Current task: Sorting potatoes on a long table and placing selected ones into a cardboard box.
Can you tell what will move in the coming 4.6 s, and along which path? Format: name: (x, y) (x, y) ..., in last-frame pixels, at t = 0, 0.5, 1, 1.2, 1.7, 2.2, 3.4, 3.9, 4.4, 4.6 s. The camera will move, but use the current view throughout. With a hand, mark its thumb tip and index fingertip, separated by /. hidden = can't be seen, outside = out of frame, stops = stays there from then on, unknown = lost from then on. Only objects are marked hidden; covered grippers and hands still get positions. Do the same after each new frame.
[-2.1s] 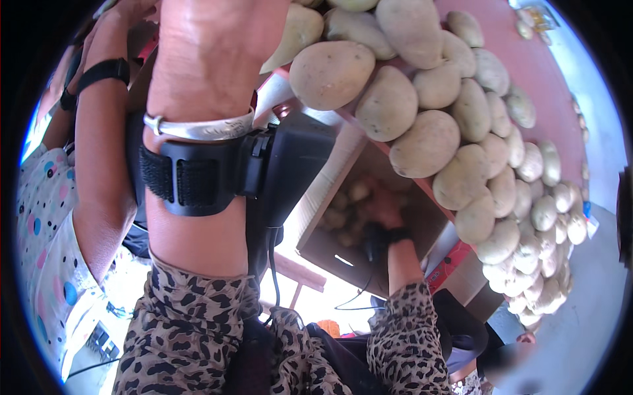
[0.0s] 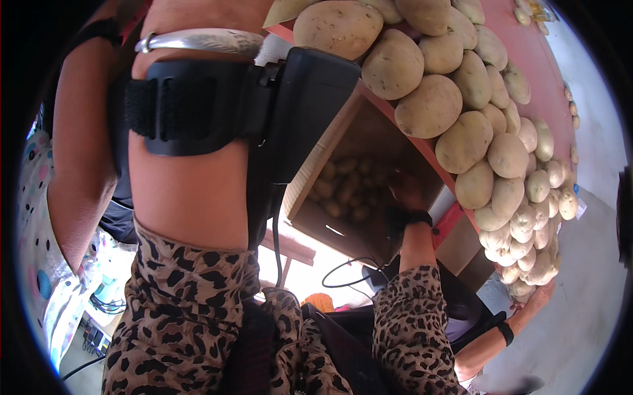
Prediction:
pale oval potato: hidden hidden hidden (334, 201) (537, 200) (527, 172) stops
right hand: (385, 183)/(392, 170) (526, 301)/(536, 299) (357, 194)/(356, 172) (340, 217)/(332, 185) (534, 222)/(549, 179) (545, 183)/(547, 150) (379, 204)/(383, 188) (368, 190)/(372, 179) (361, 202)/(365, 189) (363, 209)/(365, 195)

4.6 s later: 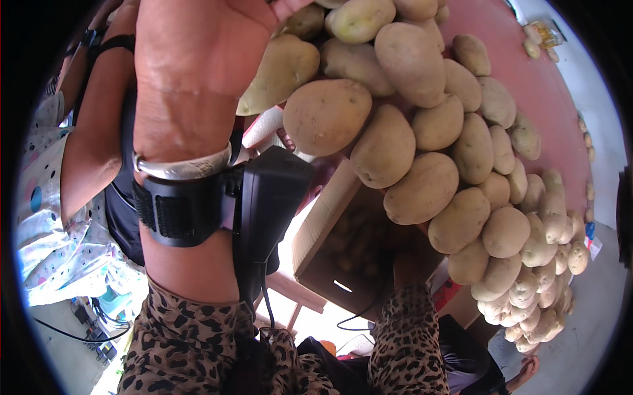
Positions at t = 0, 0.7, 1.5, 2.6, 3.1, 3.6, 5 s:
round yellowish potato: hidden (387, 299) (355, 60) (342, 62) stops
smooth oval tan potato: hidden (418, 250) hidden (432, 138) stops
right hand: (384, 261)/(388, 247) (375, 324)/(386, 285) (358, 87)/(386, 40) (379, 246)/(385, 238) (373, 233)/(380, 225) (351, 225)/(359, 216) (438, 253)/(471, 209)

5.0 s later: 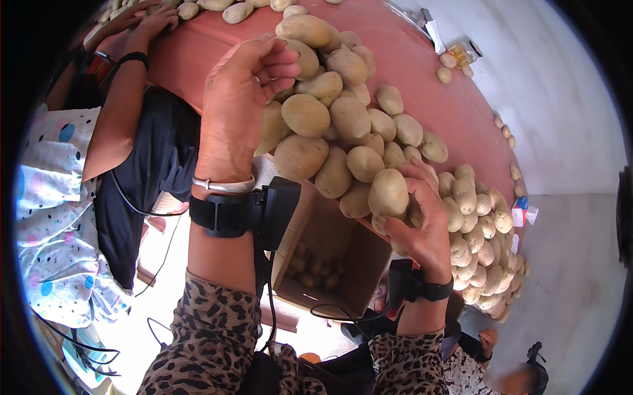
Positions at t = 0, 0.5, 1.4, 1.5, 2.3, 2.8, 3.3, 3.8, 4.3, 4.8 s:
smooth oval tan potato: (365, 164) (365, 164) (369, 163) (361, 152) (348, 149) stops
long yellowish potato: (389, 195) (402, 149) (408, 150) (405, 148) (372, 166) stops
large oblong tan potato: (415, 210) (423, 177) (424, 181) (422, 181) (391, 185) (400, 183) stops
left hand: (258, 36)/(280, 44) (262, 35)/(284, 42) (359, 173)/(366, 144) (353, 167)/(354, 139) (347, 157)/(328, 140) (366, 115)/(344, 121) (365, 81)/(345, 94) (341, 89)/(332, 96) (331, 94)/(321, 99) (337, 88)/(327, 94)
right hand: (383, 220)/(396, 187) (394, 173)/(412, 140) (405, 173)/(420, 144) (406, 172)/(421, 141) (404, 177)/(395, 153) (335, 270)/(331, 258) (306, 267)/(308, 252) (286, 261)/(291, 252) (286, 262)/(291, 254) (293, 267)/(294, 258)

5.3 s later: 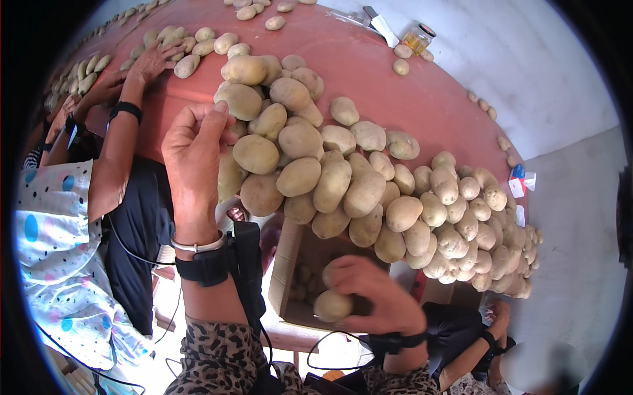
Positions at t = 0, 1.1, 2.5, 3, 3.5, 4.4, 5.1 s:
pair of tan potatoes: (333, 294) (412, 166) (375, 144) (375, 144) (375, 144) hidden hidden
plump tan potato: hidden hidden hidden hidden hidden (373, 160) (351, 138)
small yellowish potato: hidden hidden hidden hidden hidden (383, 115) (357, 89)
left hand: (221, 105)/(226, 113) (217, 104)/(224, 112) (237, 102)/(247, 105) (256, 91)/(261, 96) (225, 98)/(232, 102) (231, 91)/(238, 98) (228, 91)/(232, 99)
right hand: (343, 319)/(341, 292) (412, 162)/(424, 157) (342, 277)/(343, 266) (334, 277)/(336, 267) (333, 294)/(332, 282) (373, 189)/(373, 146) (351, 103)/(363, 105)

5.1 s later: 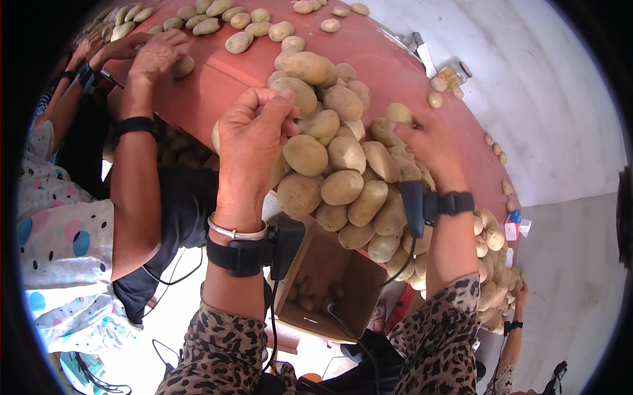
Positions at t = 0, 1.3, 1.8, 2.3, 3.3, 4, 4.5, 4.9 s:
right hand: (391, 130)/(398, 131) (315, 282)/(317, 271) (294, 270)/(295, 259) (288, 267)/(292, 255) (344, 300)/(352, 281) (346, 296)/(354, 279) (347, 297)/(357, 282) (350, 303)/(356, 283)

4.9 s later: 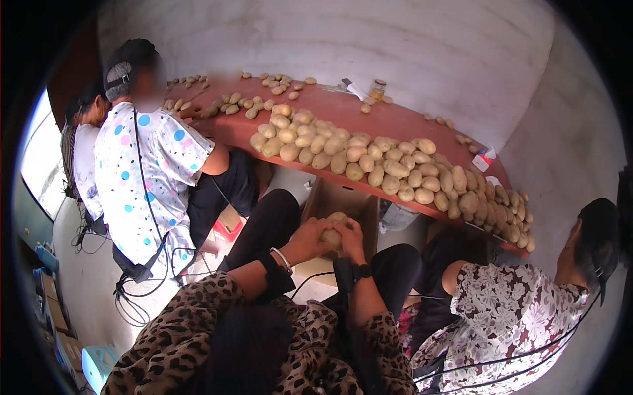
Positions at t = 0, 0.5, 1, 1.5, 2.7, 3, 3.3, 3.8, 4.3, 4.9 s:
oval yellow-tan potato: (330, 238) (326, 244) (331, 246) (312, 225) (303, 120) (307, 117) (307, 117) hidden hidden hidden
elongated tan potato: (337, 220) (346, 226) (348, 233) (352, 212) (335, 216) (336, 216) (327, 214) hidden hidden hidden
left hand: (329, 248)/(330, 229) (327, 249)/(326, 237) (334, 252)/(334, 242) (312, 227)/(311, 221) (310, 126)/(304, 122) (317, 133)/(315, 129) (334, 195)/(334, 194) (321, 206)/(320, 212) (331, 222)/(329, 226) (327, 236)/(326, 236)
right hand: (334, 221)/(342, 218) (351, 225)/(351, 218) (352, 229)/(351, 226) (351, 209)/(351, 200) (330, 220)/(332, 207) (331, 219)/(334, 206) (336, 210)/(336, 203) (333, 221)/(334, 216) (332, 247)/(333, 244) (339, 234)/(342, 226)

